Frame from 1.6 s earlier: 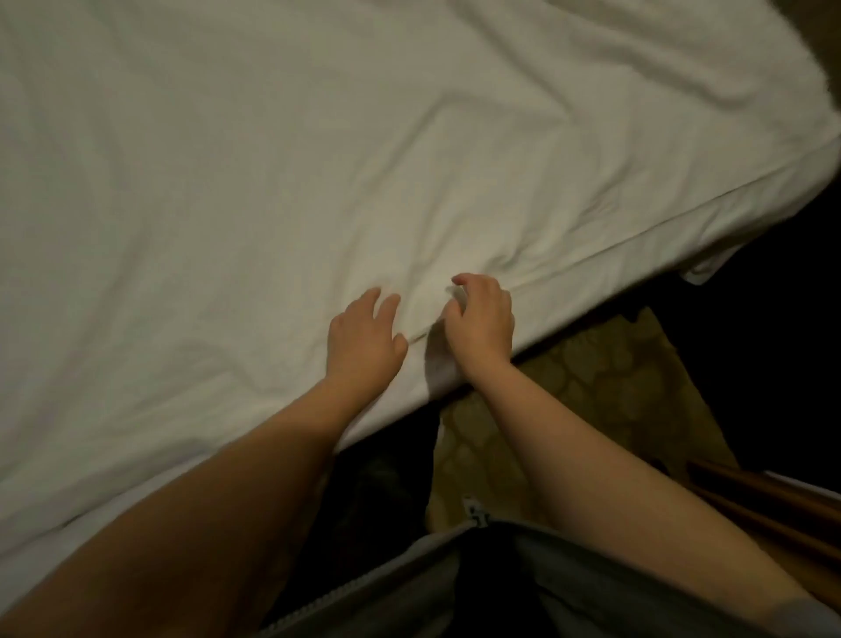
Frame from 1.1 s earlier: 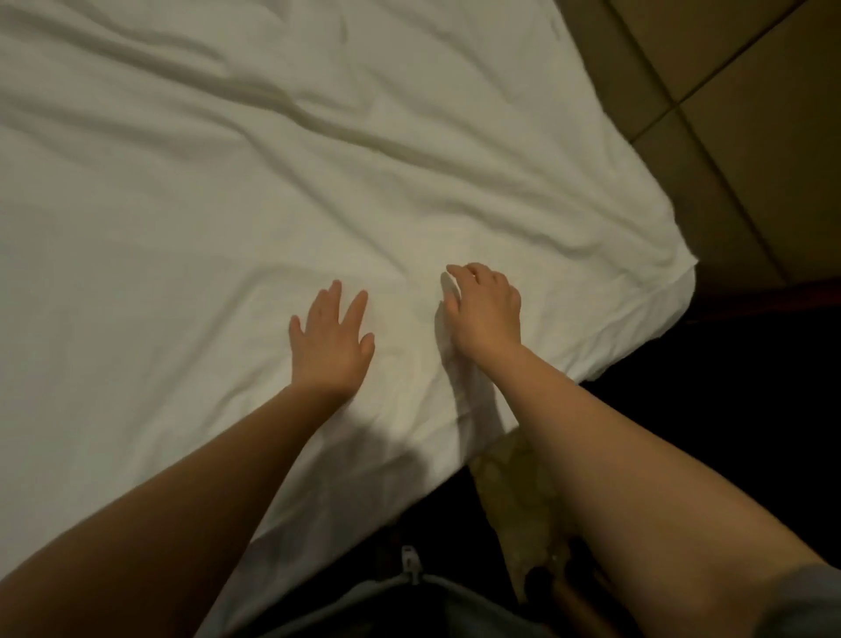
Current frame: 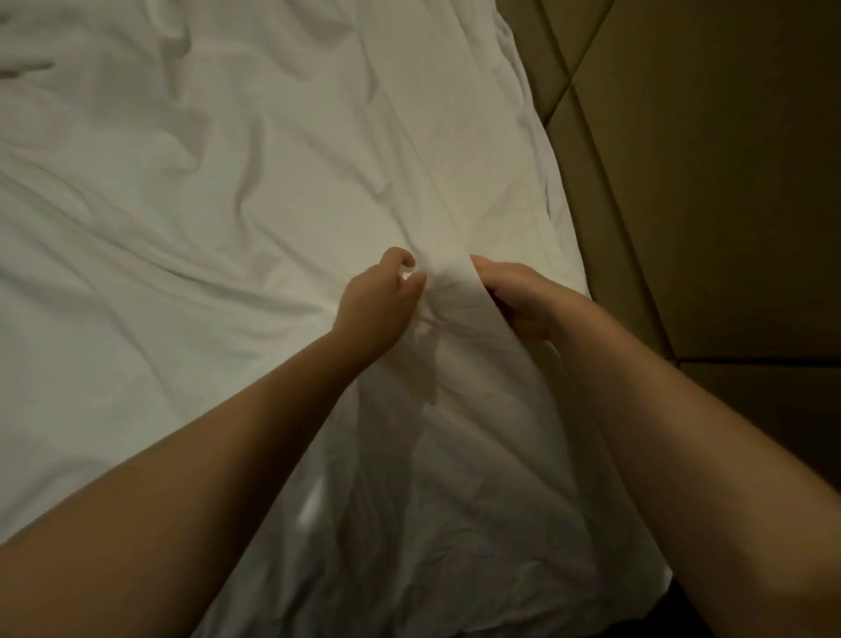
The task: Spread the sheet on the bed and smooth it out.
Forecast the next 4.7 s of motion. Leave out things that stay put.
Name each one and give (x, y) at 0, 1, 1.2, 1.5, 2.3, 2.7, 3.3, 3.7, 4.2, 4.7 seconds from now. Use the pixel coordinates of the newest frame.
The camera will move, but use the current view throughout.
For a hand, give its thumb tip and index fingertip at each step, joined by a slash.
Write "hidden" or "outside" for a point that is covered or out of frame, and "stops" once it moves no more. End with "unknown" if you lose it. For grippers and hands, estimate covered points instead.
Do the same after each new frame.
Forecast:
white bed sheet: (276, 263) (331, 260) (350, 275) (376, 307) (305, 239) (260, 166) (260, 164) (253, 172) (242, 185) (228, 195)
left hand: (417, 267)/(410, 271) (450, 276)/(446, 256) (458, 291)/(457, 259) (505, 341)/(515, 300) (410, 303)/(411, 254) (347, 202)/(345, 175) (336, 207)/(340, 164) (335, 203)/(340, 162) (315, 194)/(320, 159) (285, 191)/(289, 158)
right hand: (452, 280)/(437, 277) (554, 283)/(562, 315) (568, 334)/(579, 374) (580, 421)/(579, 427) (426, 309)/(431, 291) (436, 228)/(457, 195) (378, 105)/(382, 128) (376, 83)/(371, 107) (393, 48)/(391, 68) (427, 52)/(428, 82)

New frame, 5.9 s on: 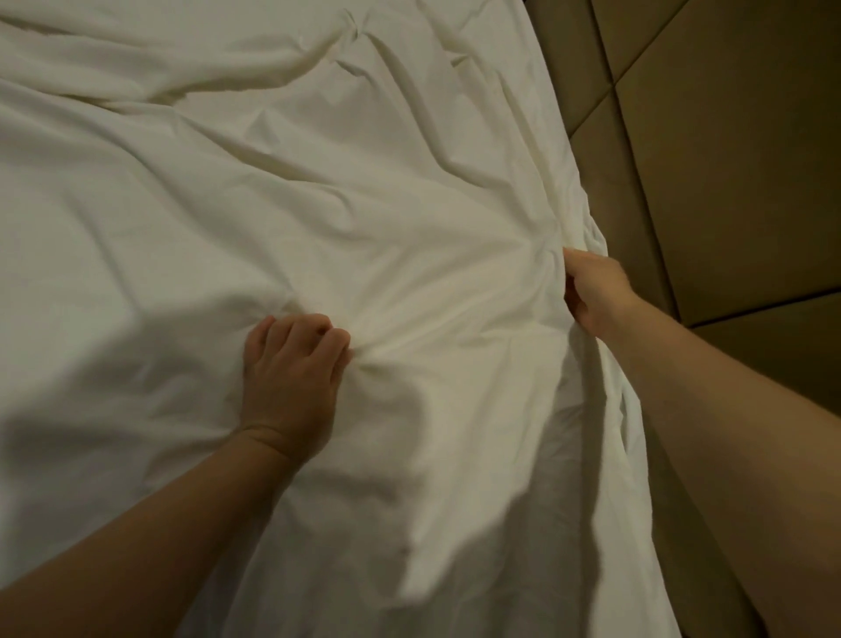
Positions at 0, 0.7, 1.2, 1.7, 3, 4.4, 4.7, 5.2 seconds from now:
white bed sheet: (269, 303) (294, 292) (302, 286) (281, 278) (231, 184) (251, 185) (268, 198) (268, 204)
left hand: (342, 343)/(339, 343) (327, 337)/(322, 340) (337, 341)/(329, 338) (340, 334)/(335, 311) (312, 220)/(303, 180) (185, 106)/(176, 98) (218, 174)/(190, 139) (220, 177)/(190, 137)
right hand: (542, 256)/(536, 259) (565, 235)/(553, 243) (534, 241)/(535, 254) (490, 213)/(510, 180) (410, 4)/(397, 11) outside outside (490, 3)/(485, 45)

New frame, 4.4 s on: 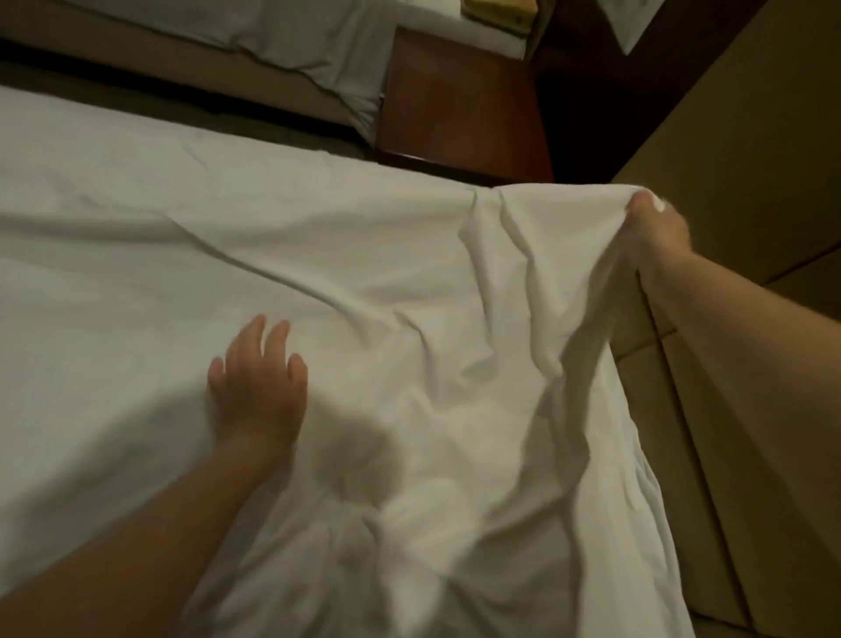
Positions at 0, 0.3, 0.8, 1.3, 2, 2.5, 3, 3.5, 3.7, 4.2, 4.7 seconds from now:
left hand: (296, 359)/(287, 336) (303, 387)/(285, 352) (304, 389)/(286, 351) (303, 390)/(283, 351) (305, 388)/(286, 349) (304, 390)/(285, 350) (304, 385)/(286, 349) (307, 382)/(287, 346) (303, 384)/(286, 351) (277, 379)/(256, 345) (273, 379)/(252, 345)
right hand: (640, 191)/(642, 202) (582, 215)/(587, 234) (547, 258)/(540, 277) (549, 296)/(547, 313) (568, 331)/(563, 336) (578, 329)/(558, 335) (564, 348)/(552, 350) (550, 348)/(545, 347) (571, 358)/(558, 340) (589, 356)/(582, 354) (576, 329)/(586, 337)

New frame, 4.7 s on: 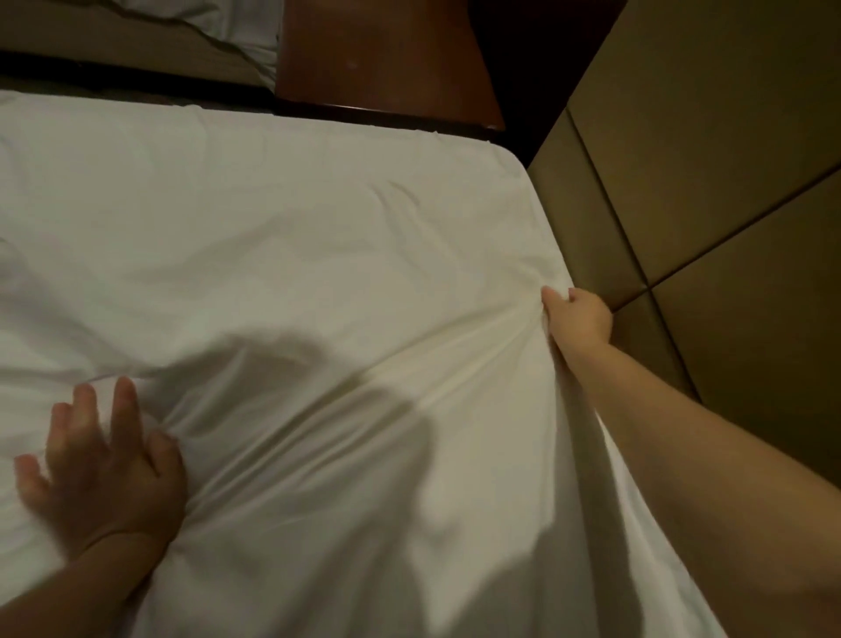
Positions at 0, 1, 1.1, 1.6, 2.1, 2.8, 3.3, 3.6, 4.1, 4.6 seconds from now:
white bed sheet: (276, 395) (285, 403) (285, 403) (302, 413) (303, 489) (303, 489) outside hidden hidden hidden
left hand: (154, 423)/(120, 380) (157, 432)/(125, 385) (160, 433)/(130, 386) (157, 435)/(135, 393) outside outside unknown
right hand: (548, 288)/(560, 296) (258, 231)/(271, 195) (274, 241)/(289, 205) (498, 498)/(523, 441) outside outside outside unknown

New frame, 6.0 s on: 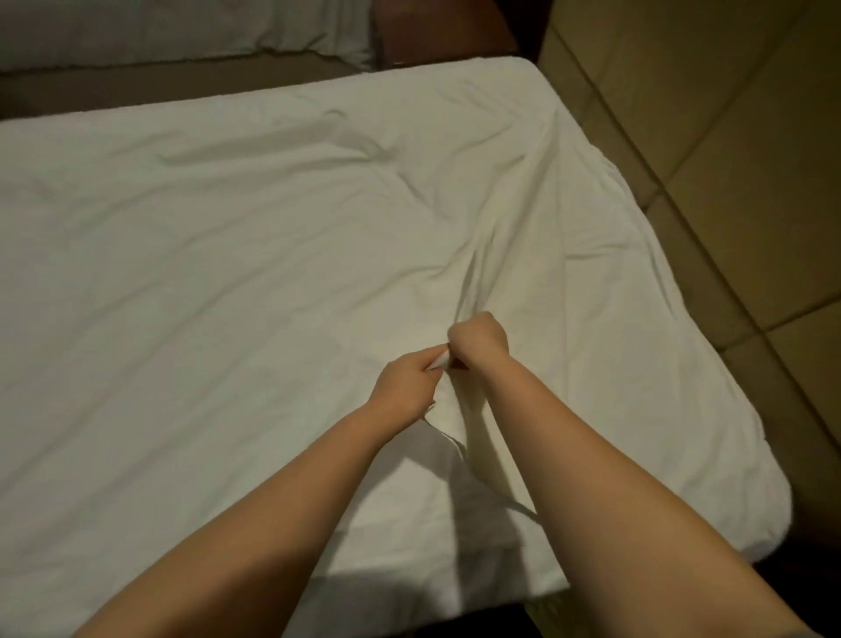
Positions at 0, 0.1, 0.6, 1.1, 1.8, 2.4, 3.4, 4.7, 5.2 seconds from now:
white bed sheet: (289, 329) (229, 332) outside outside outside outside outside outside outside
left hand: (443, 355)/(468, 359) (369, 361)/(399, 343) outside outside outside outside outside outside outside
right hand: (457, 337)/(461, 336) (406, 327)/(402, 328) outside outside outside outside outside outside outside

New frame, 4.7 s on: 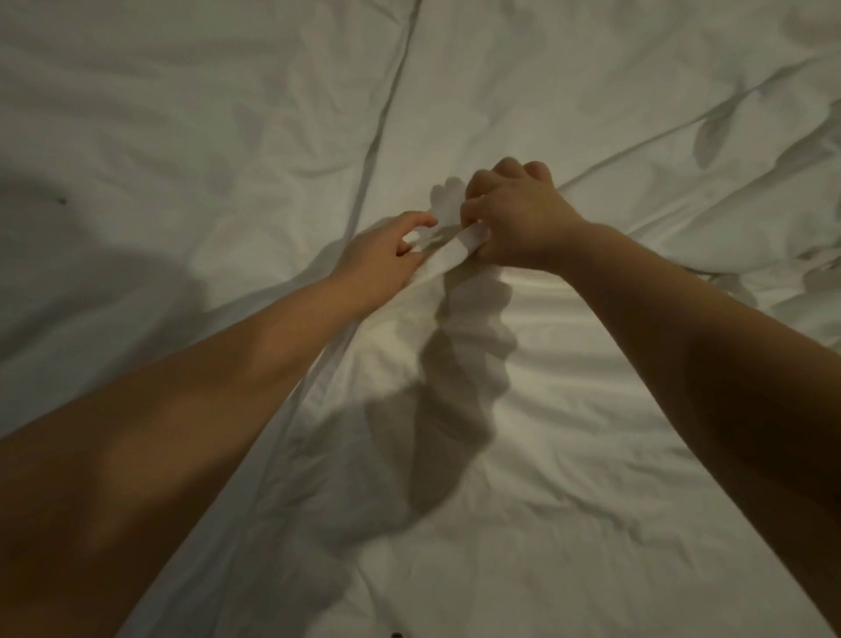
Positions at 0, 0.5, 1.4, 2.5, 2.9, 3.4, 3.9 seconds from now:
white bed sheet: (552, 316) (552, 298) (557, 234) (610, 237) (565, 332) (516, 431) (469, 482)
left hand: (422, 247)/(435, 219) (404, 191)/(398, 201) (401, 211)/(403, 206) (399, 194)/(401, 200) (362, 326)/(349, 310) (308, 441)/(306, 420) (119, 542)/(158, 516)
right hand: (468, 244)/(461, 226) (453, 180)/(449, 173) (432, 174)/(442, 164) (476, 211)/(496, 164) (359, 342)/(374, 302) (277, 470)/(327, 433) (240, 553)/(277, 516)

